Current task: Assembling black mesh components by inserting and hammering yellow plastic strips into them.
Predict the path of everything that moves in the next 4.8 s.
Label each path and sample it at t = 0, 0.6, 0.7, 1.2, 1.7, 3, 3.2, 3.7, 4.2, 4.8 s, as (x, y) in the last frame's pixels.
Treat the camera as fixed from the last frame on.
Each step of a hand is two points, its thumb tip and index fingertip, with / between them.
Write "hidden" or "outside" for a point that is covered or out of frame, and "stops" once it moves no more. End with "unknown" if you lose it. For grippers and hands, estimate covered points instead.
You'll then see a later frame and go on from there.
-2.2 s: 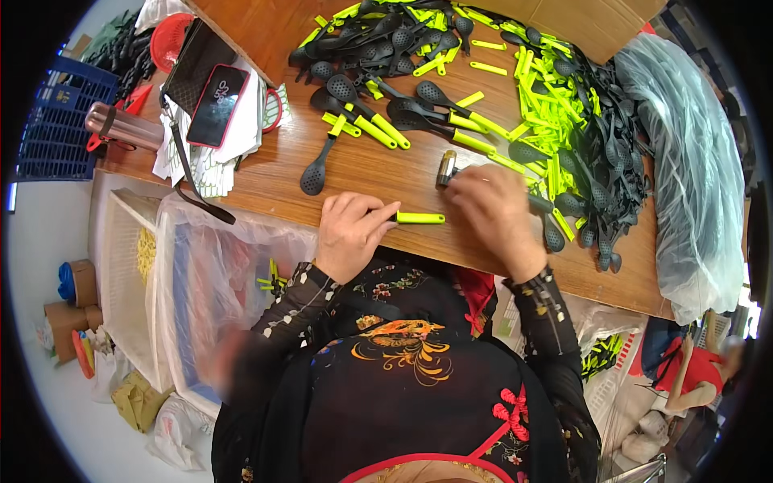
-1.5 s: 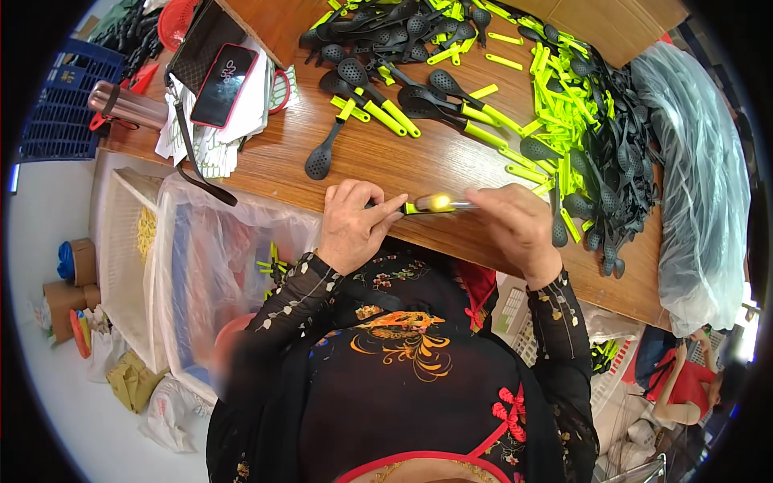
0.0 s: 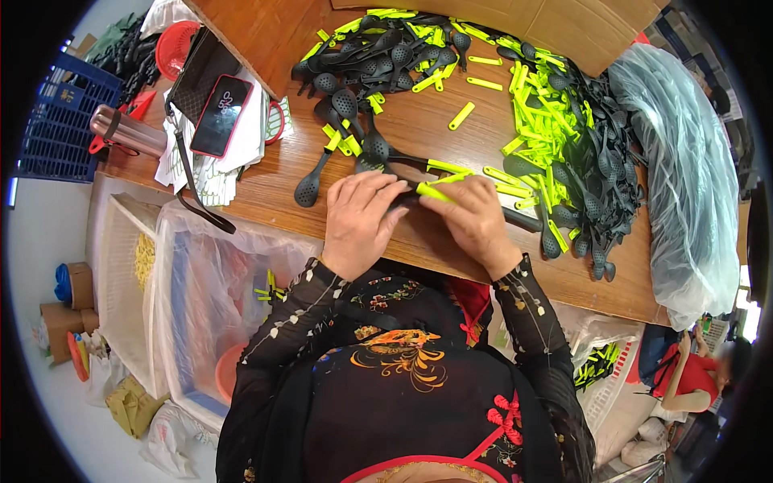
small metal hammer: (498, 210) (498, 210) (470, 201) (470, 219) (491, 212) (496, 224) (481, 210) (449, 212) (475, 207) (478, 207)
black slotted spoon with yellow handle: (413, 190) (406, 226) (411, 242) (403, 226) (404, 225) hidden hidden hidden hidden hidden
black slotted spoon with yellow handle: (425, 185) (407, 193) (407, 193) (407, 193) (407, 193) (394, 229) (386, 227) (385, 226) (355, 236) hidden
black slotted spoon with yellow handle: (418, 162) (418, 162) (418, 162) (418, 162) (418, 162) (418, 162) (418, 162) (418, 162) (418, 162) (409, 214)
left hand: (398, 211)/(401, 186) (393, 233)/(399, 218) (401, 253)/(407, 236) (392, 238)/(404, 216) (392, 237)/(403, 215) (391, 238)/(398, 213) (386, 235)/(392, 206) (382, 236)/(391, 206) (352, 245)/(357, 224) (356, 263)/(354, 231)
right hand: (445, 207)/(428, 198) (438, 217)/(433, 201) (466, 208)/(462, 189) (485, 224)/(480, 208) (501, 221)/(496, 209) (427, 209)/(418, 203) (473, 217)/(475, 199) (442, 217)/(437, 207) (472, 208)/(473, 198) (455, 219)/(450, 214)

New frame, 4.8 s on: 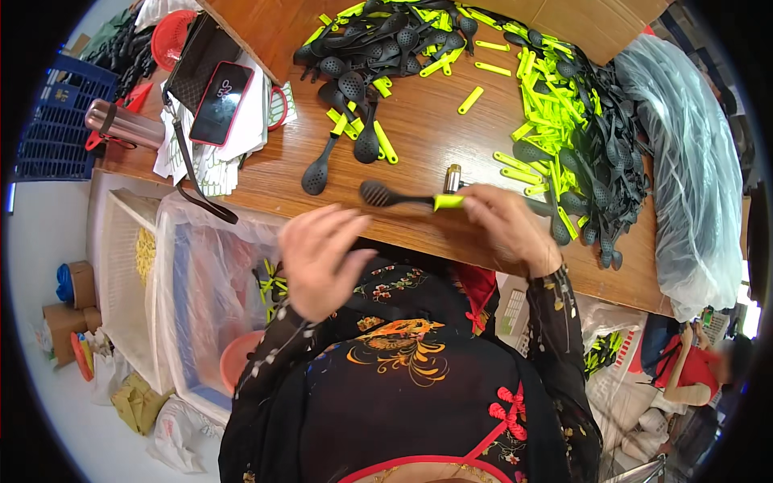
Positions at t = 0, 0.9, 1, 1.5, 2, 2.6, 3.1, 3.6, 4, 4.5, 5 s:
small metal hammer: (490, 193) (465, 211) (463, 215) (475, 186) (490, 177) (490, 177) (490, 177) (490, 177) (480, 170) (482, 174) (440, 164)
black slotted spoon with yellow handle: (425, 199) (390, 222) (390, 222) (376, 229) hidden hidden hidden hidden hidden hidden hidden
black slotted spoon with yellow handle: (330, 145) (330, 145) (330, 145) (330, 145) (330, 145) (309, 173) (285, 162) (383, 195) stops
black slotted spoon with yellow handle: (372, 118) (372, 118) (372, 118) (372, 118) (368, 119) (368, 143) (368, 143) (352, 133) (376, 164) (380, 170) (380, 170)
black slotted spoon with yellow handle: hidden hidden hidden hidden hidden (425, 112) (377, 181) (375, 176) (381, 181) stops
yellow plastic strip: (343, 124) (343, 124) (343, 124) (343, 124) (343, 124) (322, 164) (302, 189) stops
left hand: (366, 251)/(365, 218) (388, 230)/(390, 213) (389, 230)/(392, 212) (377, 237)/(375, 222) (263, 267)/(251, 243) (304, 185)/(309, 159) (291, 178)/(278, 141) (370, 211)/(378, 182) (381, 204)/(375, 157) (370, 204)/(377, 163) unknown
right hand: (467, 205)/(461, 200) (470, 217)/(466, 208) (472, 216)/(472, 208) (485, 192)/(486, 182) (369, 150)/(373, 116) (441, 134)/(432, 101) (400, 175)/(394, 171) (384, 142)/(375, 126) (471, 173)/(459, 152) (499, 178)/(498, 169) (467, 171)/(446, 155)

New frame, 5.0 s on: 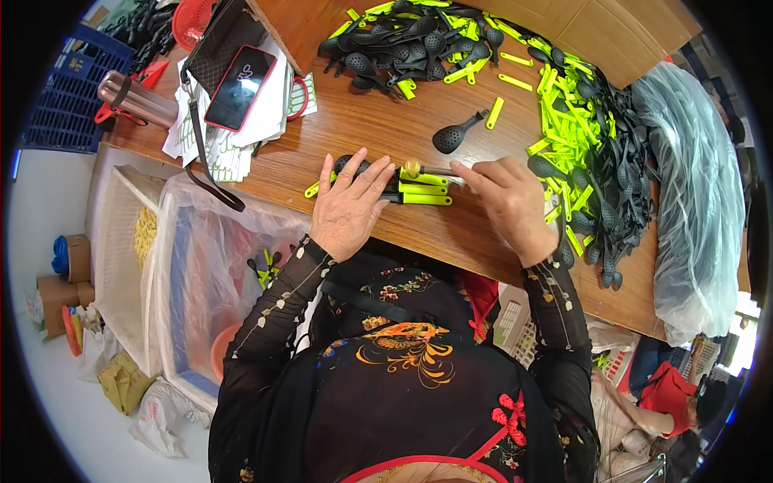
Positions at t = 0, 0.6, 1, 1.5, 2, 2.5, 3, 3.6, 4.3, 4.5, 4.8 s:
small metal hammer: (459, 174) (465, 186) (485, 198) (499, 173) (467, 167) (448, 174) (467, 153) stops
black slotted spoon with yellow handle: (400, 198) (400, 198) (400, 198) (406, 165) (244, 266) hidden hidden hidden hidden hidden hidden
black slotted spoon with yellow handle: (394, 173) (394, 173) (394, 173) (401, 154) (247, 270) hidden hidden hidden hidden hidden hidden
black slotted spoon with yellow handle: (395, 187) (395, 187) (395, 187) (403, 159) (245, 268) hidden hidden hidden hidden hidden hidden
yellow plastic strip: (319, 186) (319, 186) (319, 186) (319, 186) (319, 186) (327, 179) (401, 143) (418, 135) stops
black slotted spoon head: (458, 133) (458, 133) (458, 133) (458, 133) (458, 133) (458, 133) (491, 110) (449, 140) (500, 119) (502, 118) (512, 112)
pile of black slotted spoon heads: (406, 47) (406, 47) (406, 47) (406, 47) (406, 47) (406, 47) (406, 47) (406, 47) (414, 37) (406, 44) (458, 88)
right hand: (481, 181)/(462, 163) (484, 193)/(466, 175) (496, 206)/(480, 191) (513, 186)/(507, 167) (487, 181)/(477, 164) (464, 182)/(457, 169) (484, 117)/(484, 112) (447, 156)/(445, 129) (482, 133)/(486, 101) (479, 138)/(484, 104) (488, 141)/(491, 110)

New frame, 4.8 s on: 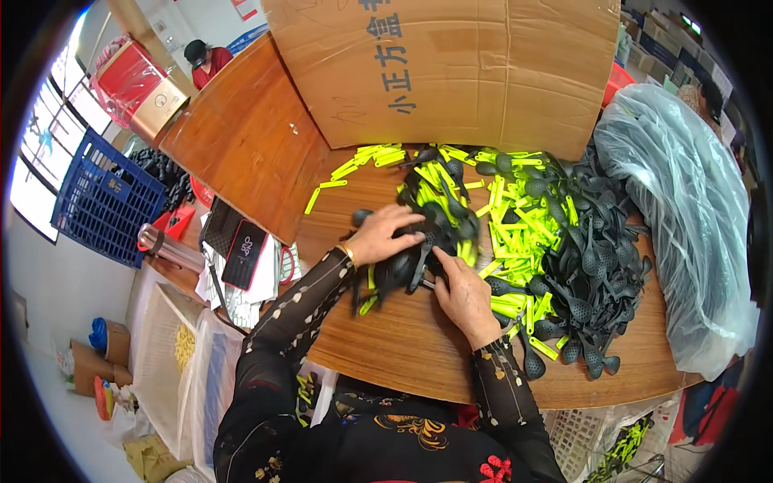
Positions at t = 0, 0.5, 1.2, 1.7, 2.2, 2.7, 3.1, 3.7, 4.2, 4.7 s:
black slotted spoon head: (435, 260) (436, 266) (434, 267) (441, 267) hidden hidden hidden (482, 288) (497, 290) (522, 292)
pile of black slotted spoon heads: (411, 235) (412, 261) stops
bunch of yellow plastic strips: (365, 161) (360, 162) (345, 169) (464, 204) hidden hidden hidden hidden hidden hidden
left hand: (418, 241)/(418, 218) (421, 160)/(406, 149) (394, 157)/(390, 149) (460, 203)/(470, 202) (406, 343)/(401, 313) (426, 311)/(435, 286) (433, 307)/(438, 285) (425, 313)/(429, 295) (417, 310)/(422, 293) (421, 308)/(426, 290)
right hand: (442, 278)/(440, 249) (440, 284)/(436, 256) (441, 282)/(433, 256) (444, 279)/(438, 254) (443, 278)/(437, 253) (454, 334)/(446, 319) (496, 300)/(492, 285) (486, 299)/(488, 272) (488, 302)/(488, 289) (504, 299)/(507, 278)

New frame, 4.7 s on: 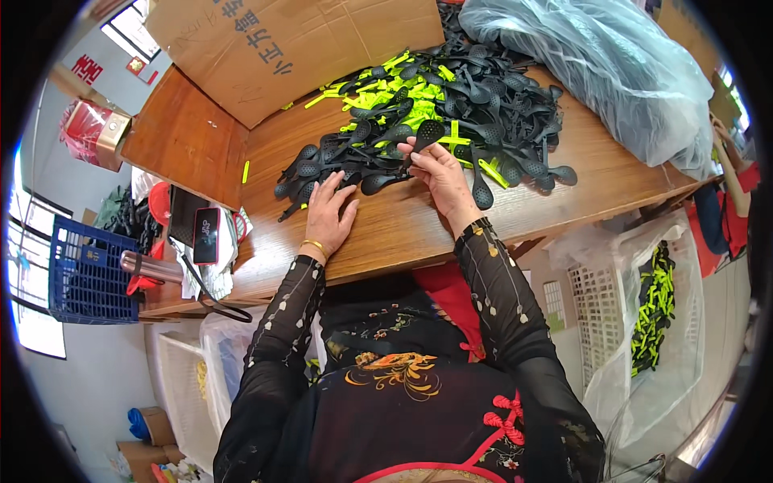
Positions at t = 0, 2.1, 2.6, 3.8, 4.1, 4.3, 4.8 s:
black slotted spoon head: (424, 140) (399, 209) (385, 202) (388, 193) (379, 190) (372, 187) (370, 191)
yellow plastic strip: hidden hidden hidden hidden (443, 129) (405, 133) (404, 137)
left hand: (354, 202)/(352, 186) (405, 184)/(426, 187) (393, 177)/(411, 177) (394, 181)/(407, 171) (384, 173)/(401, 165) (377, 169)/(393, 158) (375, 172)/(390, 164)
right hand: (413, 154)/(409, 139) (464, 149)/(461, 140) (422, 162)/(401, 152) (445, 115)/(447, 112) (445, 129)/(445, 126) (404, 133)/(406, 123) (408, 126)/(409, 109)

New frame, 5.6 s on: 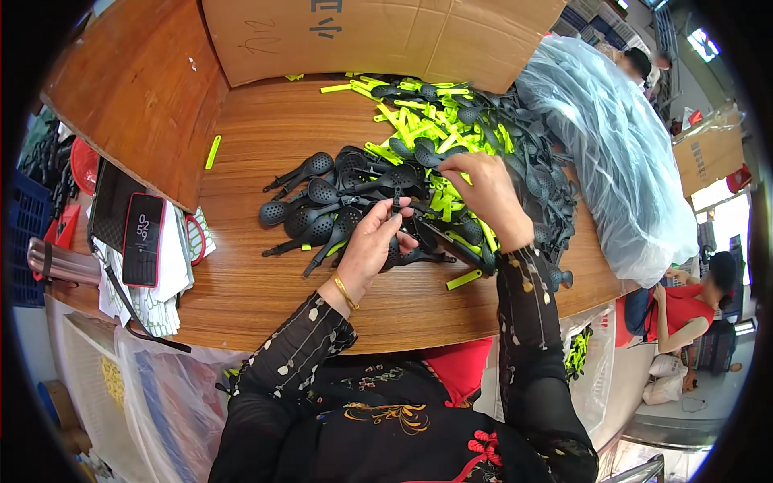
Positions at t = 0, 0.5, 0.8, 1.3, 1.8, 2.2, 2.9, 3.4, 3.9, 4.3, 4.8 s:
black slotted spoon head: (393, 235) (394, 235) (397, 236) (395, 247) (399, 245) (398, 236) (399, 185) (343, 180) (353, 187) (343, 189) (340, 189)
yellow plastic strip: hidden (431, 181) (428, 170) (417, 201) (424, 200) (423, 207) (427, 239) (393, 220) (405, 226) (400, 219) (392, 215)
yellow plastic strip: hidden hidden hidden hidden hidden hidden hidden hidden hidden (423, 209) (403, 211)
left hand: (399, 211)/(408, 200) (399, 211)/(415, 201) (409, 216)/(418, 203) (408, 225)/(419, 215) (412, 231)/(421, 225) (414, 230)/(415, 236) (375, 196)/(413, 201) (365, 199)/(376, 191) (381, 202)/(389, 197) (376, 201)/(383, 194) (368, 197)/(382, 195)
right hand: (446, 177)/(445, 171) (441, 191)/(449, 189) (425, 173)/(431, 144) (420, 199)/(419, 188) (419, 203)/(419, 185) (414, 219)/(419, 200) (425, 238)/(418, 236) (458, 193)/(453, 180) (451, 175)/(448, 169) (429, 214)/(429, 210) (411, 224)/(406, 206)

